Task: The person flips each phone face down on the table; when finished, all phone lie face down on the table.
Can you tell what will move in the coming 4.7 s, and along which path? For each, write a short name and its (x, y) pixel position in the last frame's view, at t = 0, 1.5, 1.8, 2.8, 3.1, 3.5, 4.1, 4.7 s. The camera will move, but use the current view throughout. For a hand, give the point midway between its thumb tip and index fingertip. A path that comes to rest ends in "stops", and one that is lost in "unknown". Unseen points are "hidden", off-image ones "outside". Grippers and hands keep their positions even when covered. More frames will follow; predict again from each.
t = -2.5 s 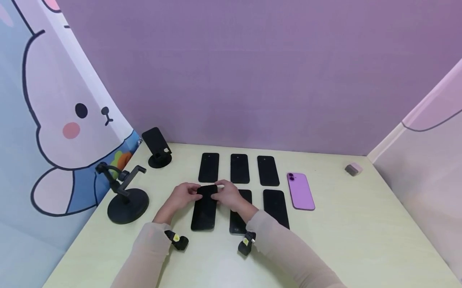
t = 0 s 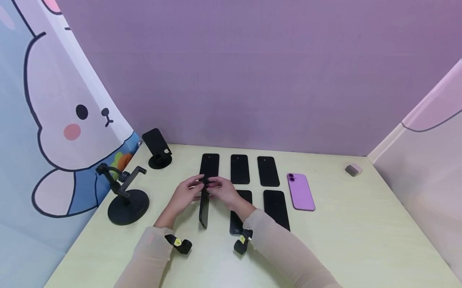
left hand: (201, 180) (197, 191) (197, 191) (226, 189) (232, 193) stops
right hand: (205, 186) (207, 192) (207, 193) (237, 190) (245, 194) (246, 198) (245, 198) (247, 194)

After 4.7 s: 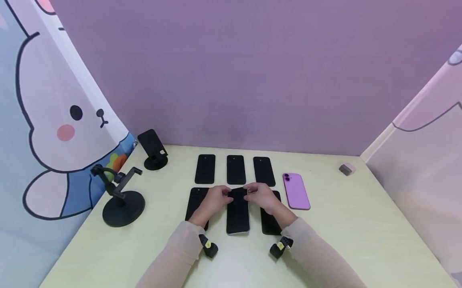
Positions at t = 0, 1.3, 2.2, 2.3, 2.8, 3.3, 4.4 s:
left hand: (231, 195) (237, 190) (236, 185) (236, 185) (231, 183) (227, 185) (230, 192)
right hand: (243, 194) (241, 186) (239, 186) (239, 187) (234, 193) (234, 196) (239, 195)

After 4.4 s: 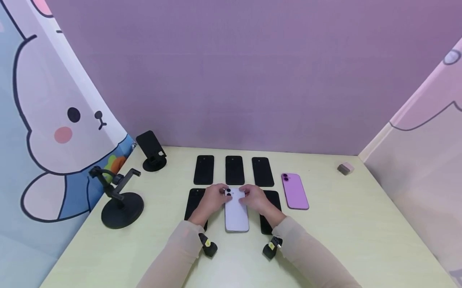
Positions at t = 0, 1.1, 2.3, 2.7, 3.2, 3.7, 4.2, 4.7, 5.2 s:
left hand: (229, 193) (231, 192) (261, 197) (261, 197) (262, 197) (265, 194) (268, 191) stops
right hand: (238, 196) (244, 193) (272, 198) (272, 198) (274, 194) (273, 188) stops

